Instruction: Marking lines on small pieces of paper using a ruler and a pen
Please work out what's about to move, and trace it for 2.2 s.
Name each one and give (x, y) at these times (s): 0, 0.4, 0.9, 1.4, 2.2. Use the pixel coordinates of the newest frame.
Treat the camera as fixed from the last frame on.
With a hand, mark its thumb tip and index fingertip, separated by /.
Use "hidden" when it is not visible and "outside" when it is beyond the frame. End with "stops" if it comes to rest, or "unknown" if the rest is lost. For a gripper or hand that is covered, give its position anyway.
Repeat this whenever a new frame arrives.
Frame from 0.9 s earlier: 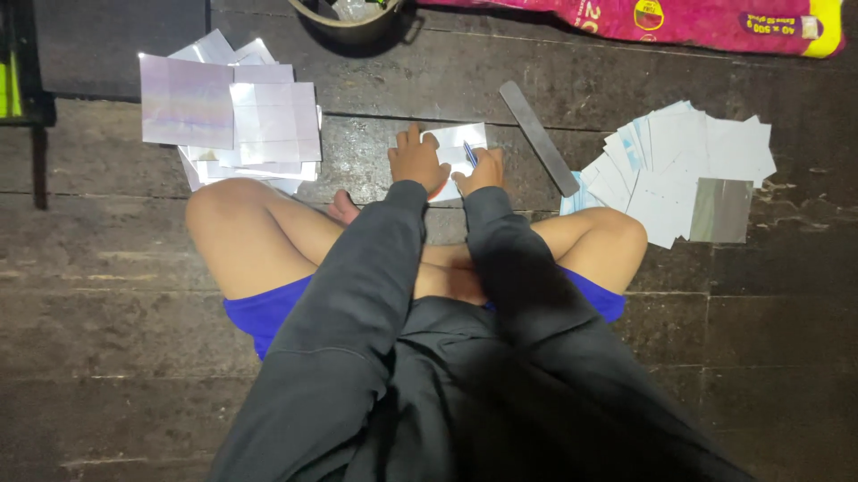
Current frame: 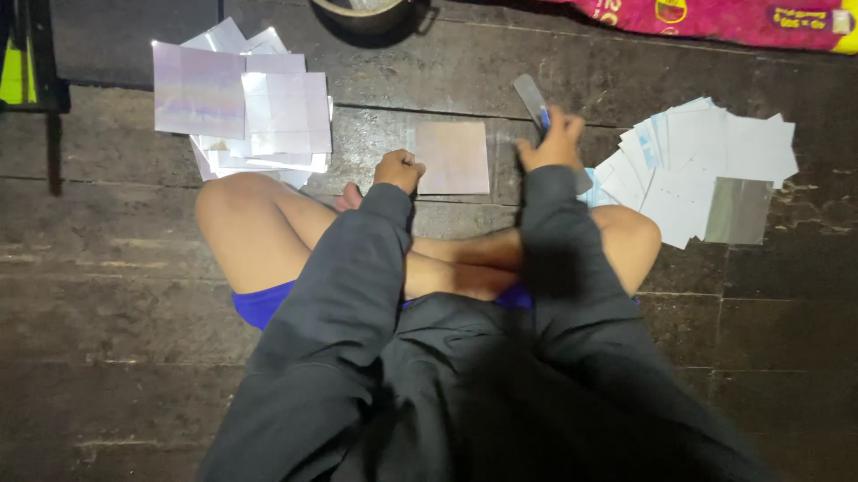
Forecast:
metal ruler: (551, 130) (526, 132) (436, 137) (434, 125) (430, 126)
blue pen: (546, 120) (537, 132) (478, 137) (497, 123) (441, 139)
left hand: (419, 167)/(415, 167) (419, 162)/(411, 163) (426, 161)/(412, 160) (426, 155)/(401, 118) (430, 152)/(410, 115)
right hand: (521, 142)/(548, 110) (527, 152)/(537, 129) (473, 154)/(478, 129) (474, 145)/(493, 119) (447, 144)/(447, 139)

